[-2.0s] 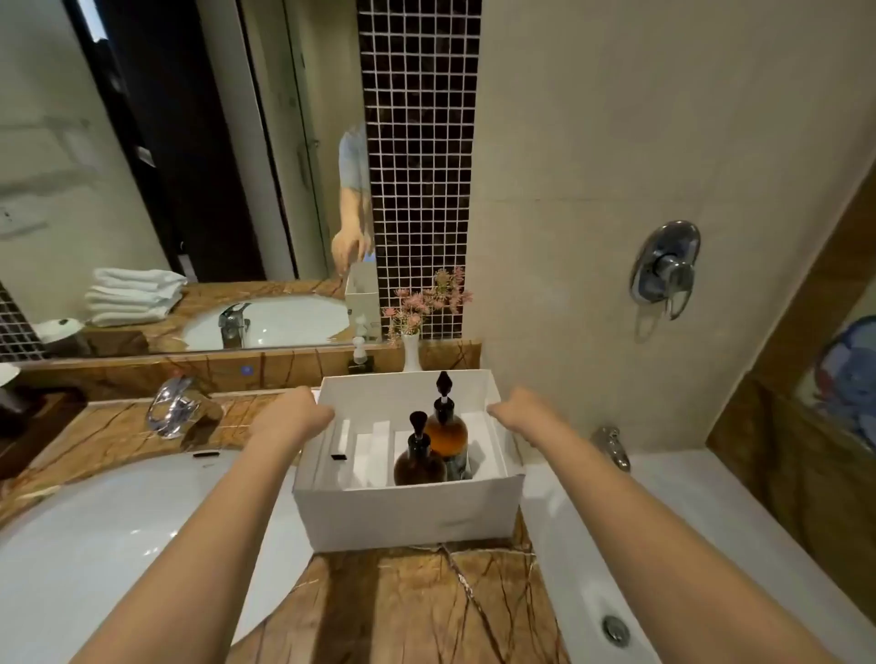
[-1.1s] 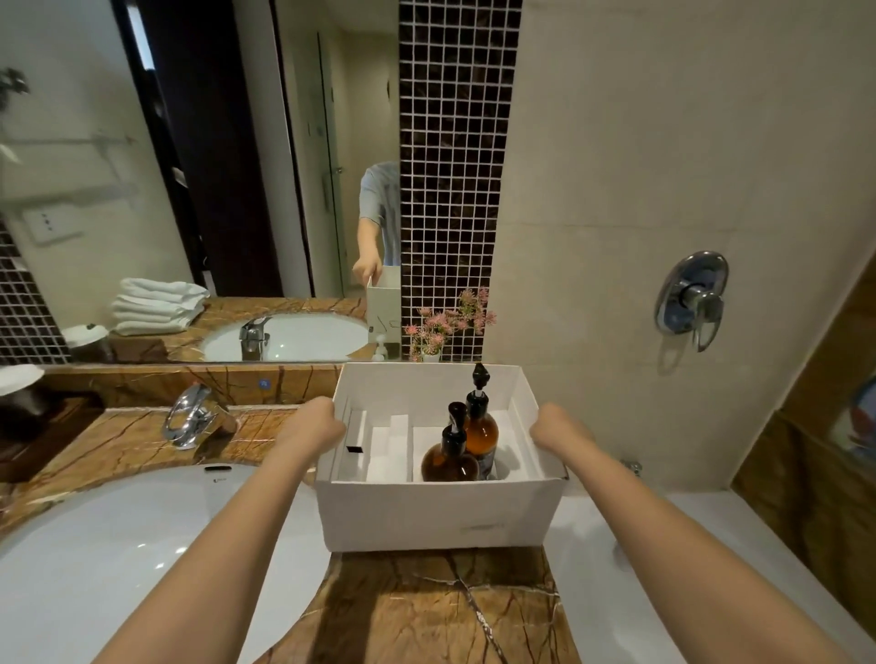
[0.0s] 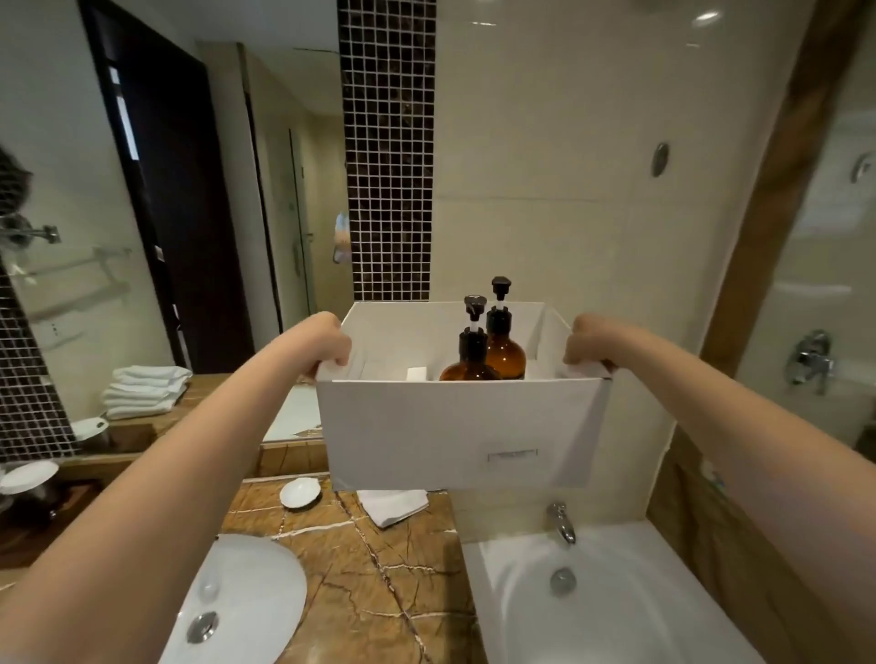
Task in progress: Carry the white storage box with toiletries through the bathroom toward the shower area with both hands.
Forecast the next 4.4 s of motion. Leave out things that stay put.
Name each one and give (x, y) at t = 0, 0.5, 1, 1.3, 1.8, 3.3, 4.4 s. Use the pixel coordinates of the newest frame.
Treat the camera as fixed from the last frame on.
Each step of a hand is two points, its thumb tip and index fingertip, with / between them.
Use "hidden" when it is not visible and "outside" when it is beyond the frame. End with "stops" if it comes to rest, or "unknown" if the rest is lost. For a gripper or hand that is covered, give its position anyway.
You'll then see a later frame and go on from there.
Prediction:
white storage box: (463, 400) (597, 423) outside hidden hidden hidden hidden
amber pump bottle with white label: (469, 367) (616, 395) outside hidden hidden hidden hidden
amber pump bottle with black label: (504, 355) (663, 391) outside hidden hidden hidden hidden
left hand: (337, 361)/(344, 352) (477, 351)/(486, 338) (735, 434)/(748, 422) outside unknown
right hand: (572, 357)/(571, 351) (761, 415)/(771, 404) outside unknown

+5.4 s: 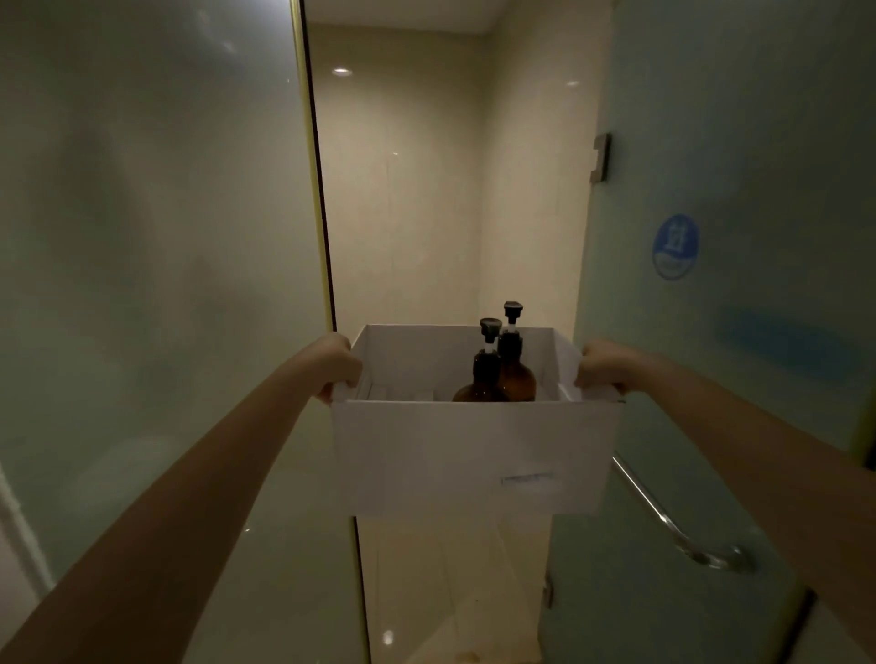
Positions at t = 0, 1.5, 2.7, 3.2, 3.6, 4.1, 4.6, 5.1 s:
white storage box: (475, 420) (450, 314) (373, 279) (320, 279) (286, 284) (259, 294) (257, 314) (264, 357)
amber pump bottle with white label: (483, 389) (456, 306) (375, 269) (324, 267) (291, 270) (265, 279) (264, 303) (273, 350)
amber pump bottle with black label: (513, 378) (470, 301) (379, 268) (323, 267) (284, 271) (254, 279) (252, 301) (263, 347)
left hand: (350, 385)/(357, 379) (398, 295)/(402, 294) (336, 270)/(332, 269) (285, 272)/(281, 270) (256, 278)/(250, 276) (240, 288)/(228, 289) (237, 310)/(233, 309) (245, 365)/(238, 365)
right hand: (582, 384)/(582, 385) (496, 300)/(499, 300) (400, 264)/(398, 265) (342, 263)/(337, 265) (297, 269)/(290, 269) (257, 277)/(251, 278) (253, 299)/(246, 301) (264, 341)/(261, 343)

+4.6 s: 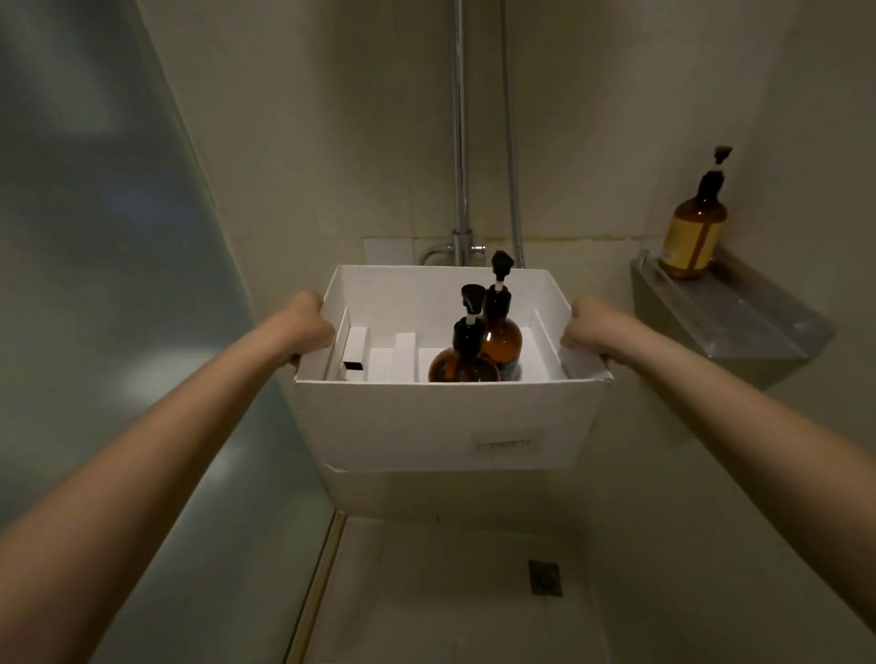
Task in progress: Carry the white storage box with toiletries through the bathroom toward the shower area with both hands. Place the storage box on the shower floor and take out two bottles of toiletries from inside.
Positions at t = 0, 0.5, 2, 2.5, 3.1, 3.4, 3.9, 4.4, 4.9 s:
white storage box: (450, 375) (459, 457) (466, 596) (468, 617) (468, 626) stops
amber pump bottle with white label: (464, 366) (469, 468) (471, 619) (472, 641) (471, 651) (471, 652) (472, 652) (467, 639) (458, 619)
amber pump bottle with black label: (500, 338) (500, 440) (484, 593) (485, 616) (484, 624) (484, 624) (483, 625) (485, 619) (484, 615)
left hand: (321, 333)/(330, 323) (355, 430)/(363, 419) (412, 588)/(413, 576) (418, 610)/(420, 592) (420, 620)/(419, 603) (423, 625)/(414, 601) (475, 662)/(477, 635) (471, 653)/(466, 627) (466, 635)/(457, 609)
right hand: (565, 334)/(568, 327) (555, 434)/(558, 432) (520, 593)/(522, 591) (517, 617)/(520, 621) (515, 628)/(516, 629) (510, 631)/(519, 608) (477, 631)/(481, 610) (477, 625)/(484, 613) (476, 630)/(482, 601)

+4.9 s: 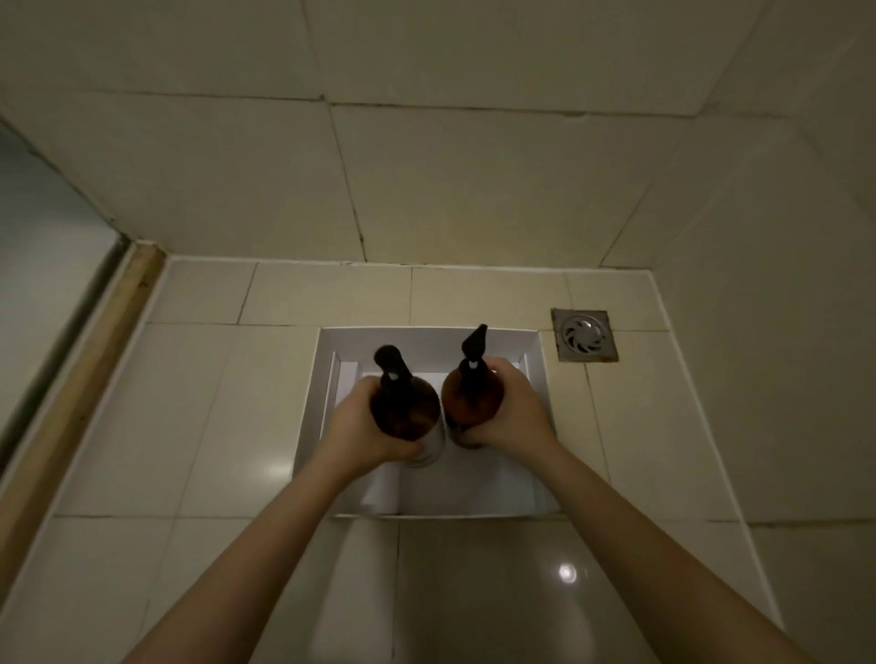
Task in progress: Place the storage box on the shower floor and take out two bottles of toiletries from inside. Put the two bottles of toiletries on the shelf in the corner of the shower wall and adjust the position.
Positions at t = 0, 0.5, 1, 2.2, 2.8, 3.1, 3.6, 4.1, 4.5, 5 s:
amber pump bottle with white label: (407, 411) (343, 261) (280, 113) hidden hidden hidden hidden hidden hidden hidden
amber pump bottle with black label: (472, 398) (492, 236) (504, 125) hidden hidden hidden hidden hidden hidden hidden
left hand: (427, 444)/(403, 391) (369, 291)/(345, 211) (308, 144)/(269, 31) unknown
right hand: (451, 430)/(468, 369) (463, 273)/(493, 170) (468, 161)/(502, 28) unknown

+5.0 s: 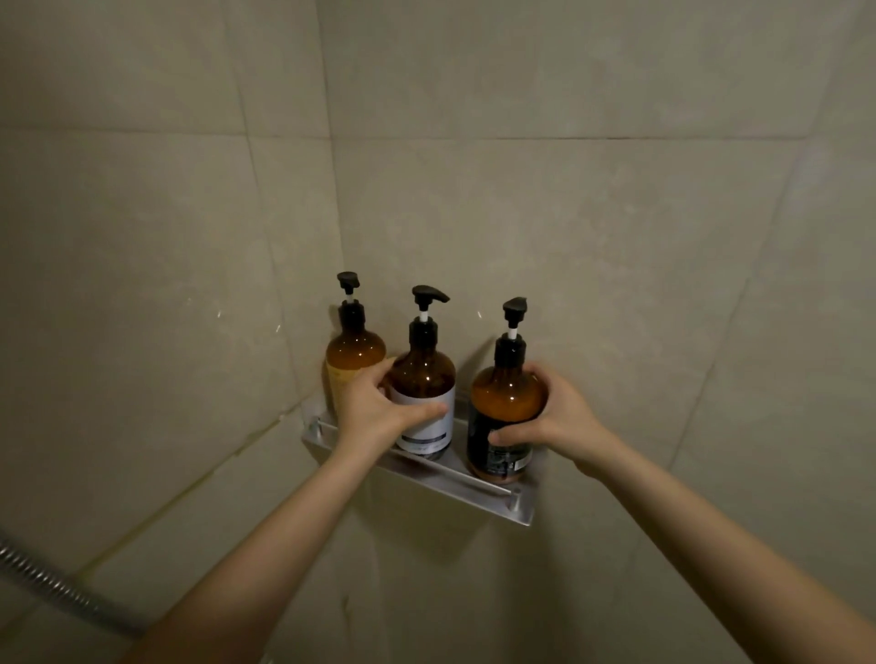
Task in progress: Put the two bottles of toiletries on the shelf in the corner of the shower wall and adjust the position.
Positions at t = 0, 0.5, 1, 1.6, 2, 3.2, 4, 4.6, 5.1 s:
amber pump bottle with white label: (422, 394) (419, 403) (407, 410) (404, 408) (405, 409) (413, 404) stops
left hand: (448, 407)/(422, 367) (447, 412)/(422, 371) (437, 383)/(405, 339) (432, 377)/(416, 348) (433, 378)/(416, 346) (431, 372)/(421, 344) (344, 331)/(328, 303) (369, 360)/(350, 317) (367, 363)/(355, 328)
right hand: (486, 437)/(502, 374) (493, 442)/(506, 375) (473, 404)/(528, 372) (502, 402)/(521, 360) (501, 405)/(521, 366) (498, 397)/(507, 361) (503, 400)/(518, 362) stops

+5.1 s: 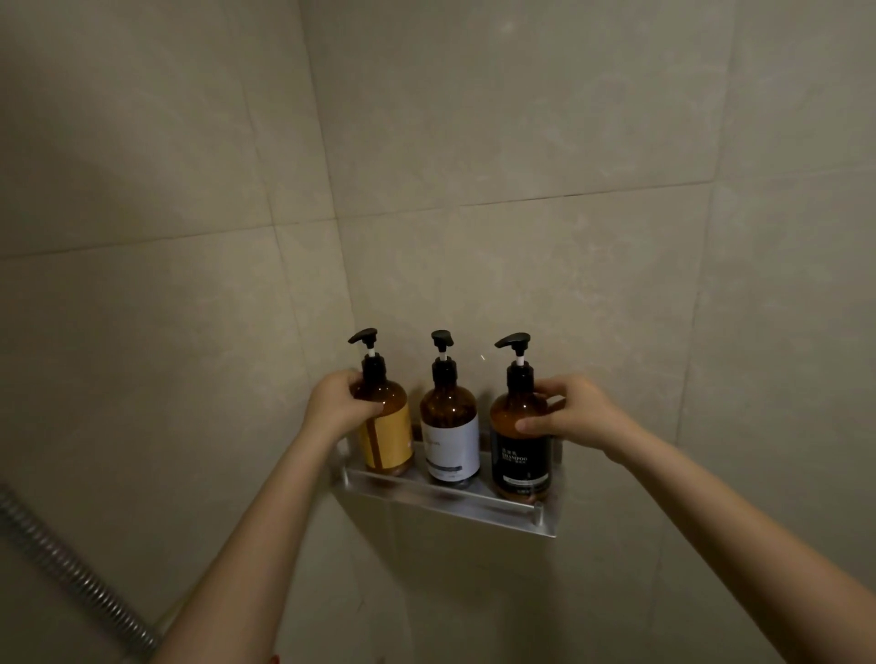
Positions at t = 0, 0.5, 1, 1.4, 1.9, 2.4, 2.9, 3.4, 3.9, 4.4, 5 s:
left hand: (386, 405)/(370, 376) (388, 408)/(378, 375) (386, 404)/(377, 386) (390, 408)/(377, 382) (388, 405)/(373, 375) (382, 385)/(354, 360) (511, 403)/(491, 375) (520, 415)/(500, 384) (520, 416)/(501, 384) (445, 383)/(440, 367) (455, 396)/(437, 376)
right hand: (516, 422)/(517, 388) (515, 422)/(518, 391) (516, 422)/(517, 390) (515, 423)/(517, 390) (517, 422)/(516, 392) (516, 424)/(517, 388) (515, 314)/(530, 327) (512, 327)/(518, 335) (511, 330)/(523, 336) (483, 307)/(479, 308) (444, 336)/(433, 331)

